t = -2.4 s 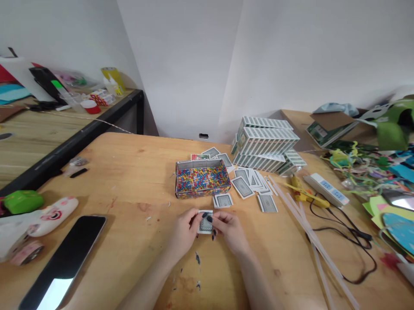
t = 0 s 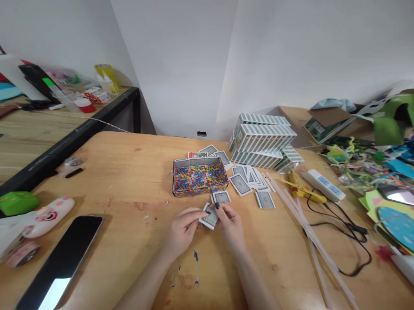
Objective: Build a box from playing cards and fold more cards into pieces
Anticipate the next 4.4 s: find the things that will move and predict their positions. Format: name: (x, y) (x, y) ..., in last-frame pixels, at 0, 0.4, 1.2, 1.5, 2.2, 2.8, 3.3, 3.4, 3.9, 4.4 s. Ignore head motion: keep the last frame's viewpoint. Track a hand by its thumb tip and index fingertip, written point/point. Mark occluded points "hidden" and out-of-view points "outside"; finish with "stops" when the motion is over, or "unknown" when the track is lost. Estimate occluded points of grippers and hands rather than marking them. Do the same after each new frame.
grey-backed playing card: (209, 216) (209, 217) (201, 214) (196, 219) (193, 220) (195, 222) (197, 227) (198, 228) (199, 230) (195, 225)
left hand: (199, 218)/(208, 217) (201, 220)/(212, 220) (205, 219)/(204, 217) (205, 214)/(205, 213) (202, 213)/(200, 216) (196, 211)/(200, 216) (196, 210)/(191, 225) (198, 212)/(193, 225) (202, 215)/(197, 229) (191, 207)/(189, 220)
right hand: (217, 207)/(211, 209) (214, 210)/(213, 204) (209, 212)/(207, 227) (202, 220)/(201, 234) (200, 219)/(199, 231) (196, 221)/(197, 235) (199, 219)/(199, 237) (199, 219)/(200, 236) (202, 225)/(203, 234) (204, 230)/(203, 242)

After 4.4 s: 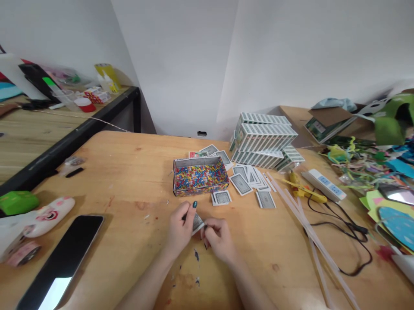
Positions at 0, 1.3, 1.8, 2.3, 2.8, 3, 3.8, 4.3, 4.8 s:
grey-backed playing card: (197, 224) (209, 219) (211, 220) (204, 215) (199, 222) (199, 223) (207, 214) (209, 213) (211, 208)
left hand: (192, 206)/(190, 219) (206, 223)/(213, 222) (206, 225)/(215, 222) (199, 212)/(203, 212) (200, 212)/(204, 212) (200, 212)/(204, 214) (202, 210)/(205, 209) (202, 219)/(209, 211) (202, 217)/(206, 209)
right hand: (205, 229)/(205, 241) (215, 211)/(210, 215) (216, 209)/(212, 215) (207, 212)/(205, 215) (201, 218)/(195, 226) (201, 223)/(198, 229) (211, 210)/(208, 211) (218, 209)/(214, 208) (221, 205)/(216, 203)

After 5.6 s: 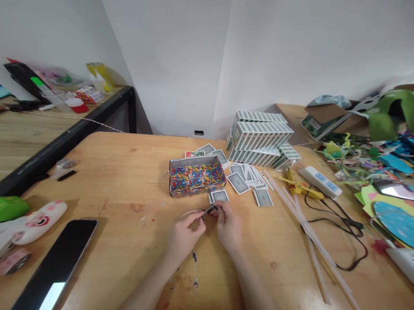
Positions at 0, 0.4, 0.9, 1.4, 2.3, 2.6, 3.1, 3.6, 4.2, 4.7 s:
grey-backed playing card: (209, 210) (208, 210) (205, 214) (206, 217) (212, 217) (196, 226) (200, 218) (201, 202) stops
grey-backed playing card: (237, 183) (237, 183) (237, 183) (237, 183) (237, 183) (237, 183) (237, 183) (235, 180) (238, 175) (199, 209)
left hand: (200, 220)/(206, 214) (200, 221)/(202, 210) (201, 216)/(203, 216) (202, 221)/(207, 218) (203, 221)/(207, 221) (198, 212)/(197, 219) (204, 217)/(202, 223) (197, 210)/(190, 195) (196, 213)/(199, 208) (194, 212)/(188, 194)
right hand: (220, 211)/(213, 207) (223, 214)/(213, 206) (214, 214)/(205, 214) (217, 214)/(208, 210) (218, 207)/(218, 212) (202, 222)/(204, 226) (211, 211)/(209, 213) (246, 198)/(247, 191) (247, 194)/(246, 191) (215, 209)/(216, 210)

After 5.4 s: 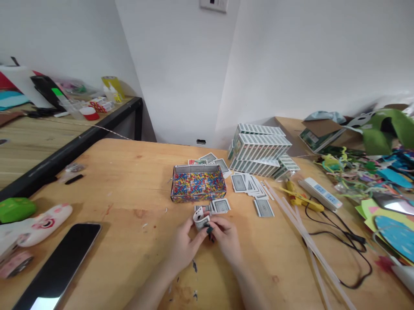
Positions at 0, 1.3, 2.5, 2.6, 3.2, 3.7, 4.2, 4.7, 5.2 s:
left hand: (207, 229)/(207, 212) (203, 221)/(205, 214) (200, 221)/(202, 221) (200, 221)/(202, 222) (199, 223)/(202, 222) (198, 223)/(200, 223) (197, 221)/(199, 225) (198, 221)/(198, 225) (198, 220)/(199, 220)
right hand: (208, 223)/(204, 226) (193, 234)/(195, 221) (209, 218)/(206, 218) (209, 218)/(206, 217) (208, 218)/(205, 218) (208, 218)/(202, 216) stops

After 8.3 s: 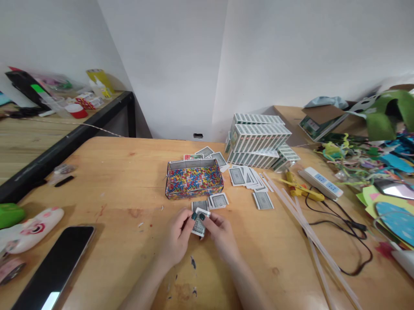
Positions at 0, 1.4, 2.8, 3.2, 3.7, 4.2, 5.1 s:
left hand: (194, 218)/(195, 226) (195, 220)/(192, 230) (204, 231)/(200, 211) (203, 233)/(201, 212) (203, 232)/(203, 212) (205, 233)/(204, 212) (206, 237)/(205, 215)
right hand: (203, 217)/(198, 220) (205, 216)/(197, 219) (210, 213)/(203, 214) (204, 219)/(202, 214) (204, 219)/(201, 214) (203, 222)/(201, 215) (204, 225)/(203, 220)

